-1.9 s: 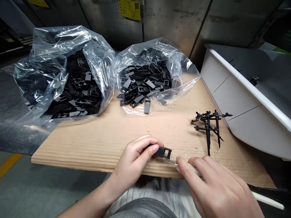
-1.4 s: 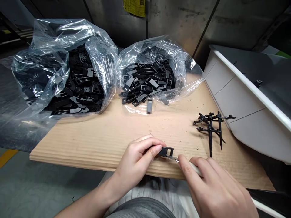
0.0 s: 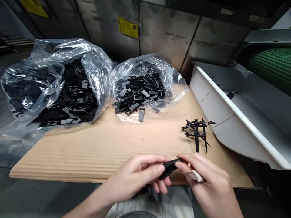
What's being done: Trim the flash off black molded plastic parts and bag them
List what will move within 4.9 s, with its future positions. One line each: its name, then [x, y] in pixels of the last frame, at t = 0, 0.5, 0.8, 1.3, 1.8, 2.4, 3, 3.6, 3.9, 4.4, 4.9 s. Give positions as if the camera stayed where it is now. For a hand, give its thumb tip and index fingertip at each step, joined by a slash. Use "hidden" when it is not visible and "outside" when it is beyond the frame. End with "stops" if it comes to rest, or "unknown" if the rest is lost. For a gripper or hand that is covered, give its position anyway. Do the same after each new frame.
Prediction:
utility knife with pale handle: [196, 176] [185, 171] [176, 172] [174, 172] [181, 171] [177, 174] [183, 168] [176, 163] [176, 163] [175, 164] [185, 170]
flat black plastic lever with square hole: [170, 167] [161, 156] [159, 157] [157, 159] [161, 167] [161, 166] [160, 159] stops
left hand: [167, 168]/[174, 169] [163, 156]/[167, 156] [158, 155]/[161, 158] [157, 157]/[159, 161] [164, 159]/[163, 168] [160, 161]/[163, 169] [160, 158]/[166, 161] [162, 162]/[169, 161] [162, 163]/[168, 161] [161, 162]/[168, 158] [162, 161]/[170, 158]
right hand: [181, 167]/[175, 164] [185, 175]/[179, 164] [176, 179]/[169, 166] [175, 178]/[168, 168] [180, 177]/[175, 168] [177, 178]/[172, 173] [185, 173]/[178, 168] [181, 172]/[176, 167] [180, 170]/[174, 167] [180, 171]/[171, 171] [177, 173]/[174, 159]

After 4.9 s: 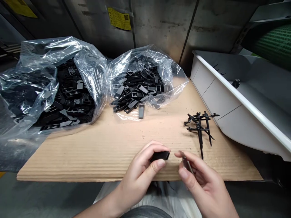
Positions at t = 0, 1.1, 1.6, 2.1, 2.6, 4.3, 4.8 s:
utility knife with pale handle: [188, 166] [182, 162] [198, 164] [224, 154] [204, 139] hidden outside
flat black plastic lever with square hole: [161, 156] [164, 166] [151, 175] [121, 115] [133, 113] hidden hidden
left hand: [163, 158]/[171, 154] [166, 160]/[160, 181] [170, 170]/[167, 186] [139, 111]/[143, 121] [148, 111]/[146, 119] unknown
right hand: [179, 170]/[176, 155] [162, 159]/[165, 167] [201, 148]/[185, 142] [226, 149]/[226, 132] [202, 144]/[197, 132] unknown

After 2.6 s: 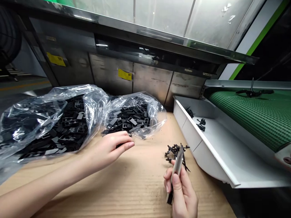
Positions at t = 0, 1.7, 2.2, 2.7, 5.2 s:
utility knife with pale handle: [176, 170] [243, 54] [230, 74] [156, 134] hidden
black plastic sprue runner: [252, 93] [252, 93] [252, 87] [157, 156] [179, 154]
curved black plastic latch: hidden hidden hidden [128, 154] [134, 200]
curved black plastic latch: hidden hidden hidden [136, 144] [121, 171]
flat black plastic lever with square hole: hidden hidden hidden [150, 167] [144, 182]
right hand: [175, 174]/[172, 163] [235, 59]/[234, 62] [238, 62]/[235, 63] [148, 143]/[149, 148] unknown

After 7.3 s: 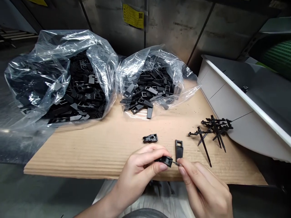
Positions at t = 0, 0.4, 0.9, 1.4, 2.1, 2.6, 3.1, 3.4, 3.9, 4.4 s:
utility knife with pale handle: [179, 165] [176, 169] [199, 170] [178, 170] [181, 174] [180, 171] [188, 173] [182, 171] [181, 170] [182, 173]
curved black plastic latch: [165, 161] [165, 163] [165, 162] [164, 162] [166, 163] [166, 165] [169, 169] [173, 173] stops
left hand: [167, 164]/[175, 162] [166, 165]/[175, 164] [166, 165]/[173, 162] [166, 164]/[171, 164] [167, 165]/[174, 165] [168, 169]/[176, 170] [165, 169]/[176, 162] [167, 172]/[177, 171] [165, 171]/[178, 169] [173, 175]/[181, 175]
right hand: [182, 173]/[177, 164] [180, 178]/[170, 171] [192, 176]/[183, 164] [183, 178]/[172, 169] [185, 183]/[174, 174] [184, 177]/[178, 167] [193, 174]/[184, 171] [187, 174]/[181, 180] [184, 174]/[180, 186] [180, 168]/[180, 190]

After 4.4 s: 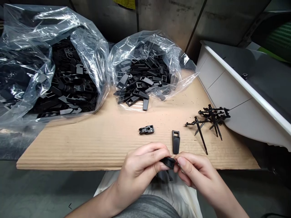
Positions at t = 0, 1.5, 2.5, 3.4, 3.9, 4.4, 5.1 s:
utility knife with pale handle: [177, 161] [187, 161] [191, 168] hidden hidden [185, 166] [176, 159]
curved black plastic latch: [168, 162] [165, 154] [165, 154] [150, 147] hidden hidden hidden
curved black plastic latch: [146, 130] [146, 130] [146, 130] [146, 130] [146, 131] [163, 148] [166, 154]
left hand: [168, 163]/[176, 164] [165, 156]/[169, 156] [161, 148]/[167, 160] [144, 144]/[151, 148] [141, 126]/[140, 118] [172, 158]/[174, 147] [163, 154]/[174, 149]
right hand: [175, 157]/[176, 177] [185, 167]/[177, 147] [181, 171]/[176, 167] unknown

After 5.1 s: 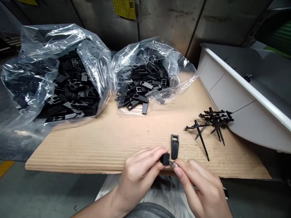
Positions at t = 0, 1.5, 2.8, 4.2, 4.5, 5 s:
utility knife with pale handle: [174, 165] [181, 165] [168, 169] [170, 169] [178, 169] [173, 169]
curved black plastic latch: [165, 159] [160, 152] [160, 166] [160, 167] [159, 167] [162, 170]
left hand: [160, 159]/[170, 154] [162, 164]/[165, 153] [162, 173]/[168, 158] [164, 173]/[171, 167] [165, 177]/[170, 164] [165, 173]/[171, 168]
right hand: [178, 173]/[170, 166] [182, 164]/[183, 181] [173, 175]/[162, 171] [174, 175]/[168, 173] [179, 174]/[173, 164] [177, 171]/[173, 180]

